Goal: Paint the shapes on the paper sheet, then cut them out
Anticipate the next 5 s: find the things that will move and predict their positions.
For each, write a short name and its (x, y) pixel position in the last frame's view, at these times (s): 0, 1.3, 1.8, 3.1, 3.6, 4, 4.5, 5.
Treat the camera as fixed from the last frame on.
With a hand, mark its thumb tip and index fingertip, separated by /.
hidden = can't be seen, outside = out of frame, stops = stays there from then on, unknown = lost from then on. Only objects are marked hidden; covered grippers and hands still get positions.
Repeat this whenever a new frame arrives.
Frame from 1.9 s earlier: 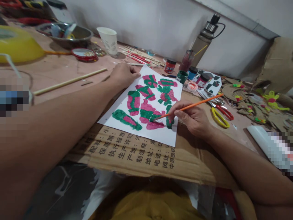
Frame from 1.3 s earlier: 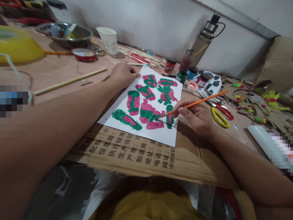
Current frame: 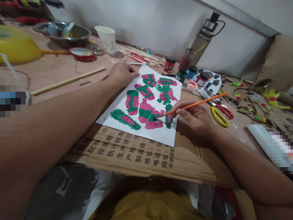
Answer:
orange paintbrush: (191, 106) (193, 99) (193, 98) (193, 98) (192, 98) (186, 100) (191, 98) (193, 98)
right hand: (175, 109)/(172, 116) (176, 100)/(178, 107) (174, 102)/(177, 109) (177, 99)/(178, 105) (176, 99)/(178, 107) (172, 100)/(173, 106) (176, 100)/(178, 106) (178, 99)/(179, 106)

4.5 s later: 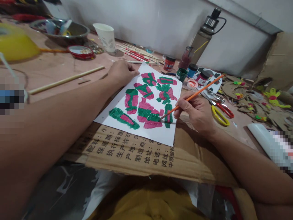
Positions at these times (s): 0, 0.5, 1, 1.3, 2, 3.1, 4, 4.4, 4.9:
orange paintbrush: (191, 97) (194, 97) (194, 97) (193, 97) (191, 97) (198, 101) (198, 104) (192, 107) (196, 107)
right hand: (176, 98)/(178, 105) (178, 97)/(179, 105) (179, 97)/(180, 104) (178, 97)/(179, 104) (177, 98)/(179, 106) (182, 107)/(178, 113) (180, 109)/(175, 117) (176, 112)/(170, 116) (176, 113)/(169, 118)

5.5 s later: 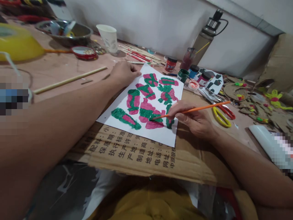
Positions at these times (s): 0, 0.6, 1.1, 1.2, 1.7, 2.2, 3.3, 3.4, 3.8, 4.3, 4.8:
orange paintbrush: (191, 111) (190, 111) (192, 108) (193, 107) (192, 107) (193, 107) (203, 105) (205, 104) (207, 105) (199, 107) (197, 108)
right hand: (174, 117)/(167, 121) (174, 117)/(168, 121) (175, 113)/(169, 117) (176, 112)/(170, 116) (175, 111)/(170, 114) (178, 112)/(174, 117) (183, 113)/(179, 118) (184, 112)/(179, 117) (186, 113)/(179, 117) (180, 113)/(173, 117) (179, 113)/(172, 118)

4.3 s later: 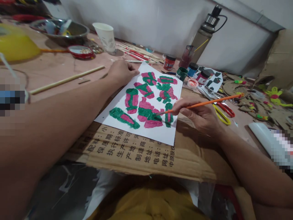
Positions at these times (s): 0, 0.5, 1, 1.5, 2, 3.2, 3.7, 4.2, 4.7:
orange paintbrush: (198, 105) (196, 106) (197, 105) (196, 106) (195, 106) (203, 105) (203, 104) (229, 83) (222, 93)
right hand: (178, 111)/(171, 116) (177, 111)/(171, 117) (178, 113)/(172, 118) (177, 112)/(172, 116) (177, 112)/(171, 115) (179, 113)/(175, 116) (181, 112)/(176, 115) (214, 81)/(204, 89) (199, 96)/(192, 101)

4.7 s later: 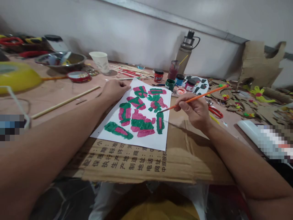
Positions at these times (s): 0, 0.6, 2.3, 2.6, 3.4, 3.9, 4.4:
orange paintbrush: (193, 99) (188, 104) (195, 51) (189, 54) (177, 62) (177, 62) hidden
white paint jar lid with pink smears: (181, 92) (181, 92) (181, 92) (181, 92) (181, 92) (181, 92) (177, 76)
right hand: (178, 103)/(176, 108) (171, 111)/(171, 114) (190, 49)/(187, 54) unknown

